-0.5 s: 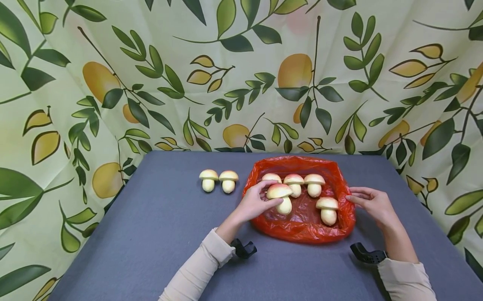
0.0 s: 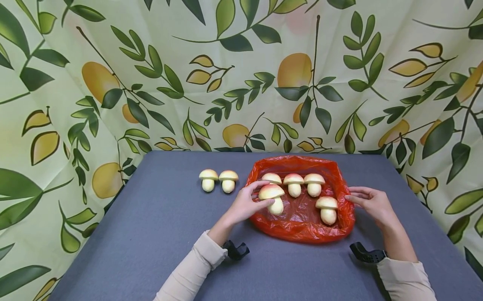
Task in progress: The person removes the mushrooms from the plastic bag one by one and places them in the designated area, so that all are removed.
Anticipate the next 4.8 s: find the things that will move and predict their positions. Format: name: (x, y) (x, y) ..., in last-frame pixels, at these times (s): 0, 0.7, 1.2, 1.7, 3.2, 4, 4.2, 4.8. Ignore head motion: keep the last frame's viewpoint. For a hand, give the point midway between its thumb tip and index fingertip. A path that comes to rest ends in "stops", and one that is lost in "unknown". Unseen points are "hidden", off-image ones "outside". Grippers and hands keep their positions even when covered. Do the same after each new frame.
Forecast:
cream mushroom with red-tipped cap: (273, 198) (259, 195) (250, 194) (241, 193) (216, 187) (203, 182) (200, 182) (194, 183)
left hand: (275, 192) (262, 189) (251, 188) (243, 188) (216, 182) (201, 178) (198, 177) (192, 179)

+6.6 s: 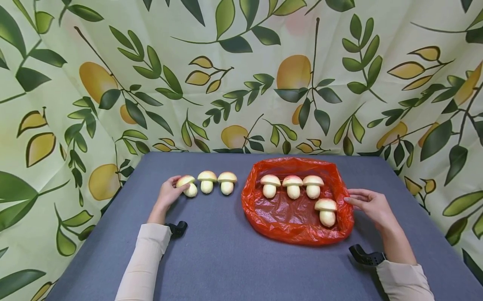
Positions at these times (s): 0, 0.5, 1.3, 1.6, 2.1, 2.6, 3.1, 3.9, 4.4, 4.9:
left hand: (185, 181) (184, 184) (185, 178) (185, 177) (183, 177) (185, 174) (200, 173) (237, 183) (261, 190) (283, 199)

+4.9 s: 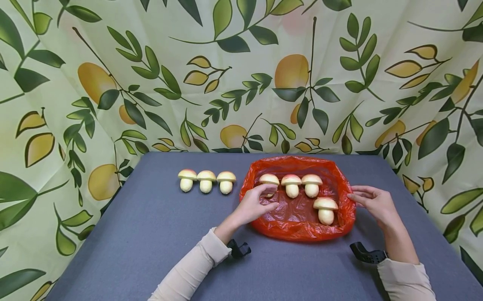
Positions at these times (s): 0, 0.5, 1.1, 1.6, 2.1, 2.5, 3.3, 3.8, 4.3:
left hand: (281, 198) (298, 204) (312, 205) (321, 206) (327, 204) (331, 205) (328, 205) (327, 204) (325, 203)

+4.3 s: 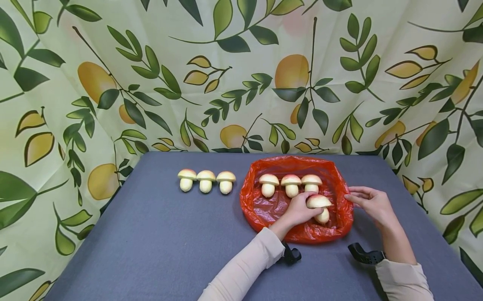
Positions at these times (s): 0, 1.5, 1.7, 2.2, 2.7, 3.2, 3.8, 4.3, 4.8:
cream mushroom with red-tipped cap: (320, 207) (296, 209) (291, 210) (271, 211) (251, 208) (238, 202) (229, 204) (222, 203) (222, 204)
left hand: (325, 203) (299, 203) (294, 205) (274, 206) (252, 202) (240, 197) (231, 199) (225, 200) (224, 199)

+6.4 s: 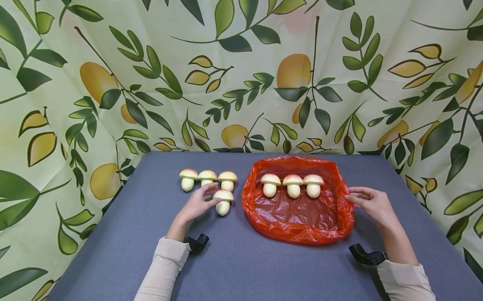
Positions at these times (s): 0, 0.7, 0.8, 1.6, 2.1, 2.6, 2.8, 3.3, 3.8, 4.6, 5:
cream mushroom with red-tipped cap: (270, 184) (270, 184) (270, 184) (270, 184) (270, 184) (271, 185) (272, 184) (273, 186) (278, 197) stops
left hand: (220, 192) (234, 189) (238, 189) (262, 186) (273, 187) (280, 189) (280, 187) (279, 188) (282, 195) (284, 191) (285, 191)

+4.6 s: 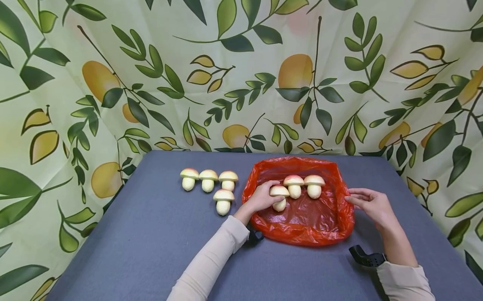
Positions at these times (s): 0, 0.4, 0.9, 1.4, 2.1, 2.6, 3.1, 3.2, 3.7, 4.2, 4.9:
cream mushroom with red-tipped cap: (279, 197) (280, 197) (280, 197) (280, 197) (280, 194) (280, 195) (275, 195) (273, 195) (264, 198) (251, 201) (226, 202)
left hand: (285, 191) (285, 192) (285, 192) (285, 191) (287, 188) (285, 188) (280, 189) (278, 189) (268, 192) (254, 195) (229, 197)

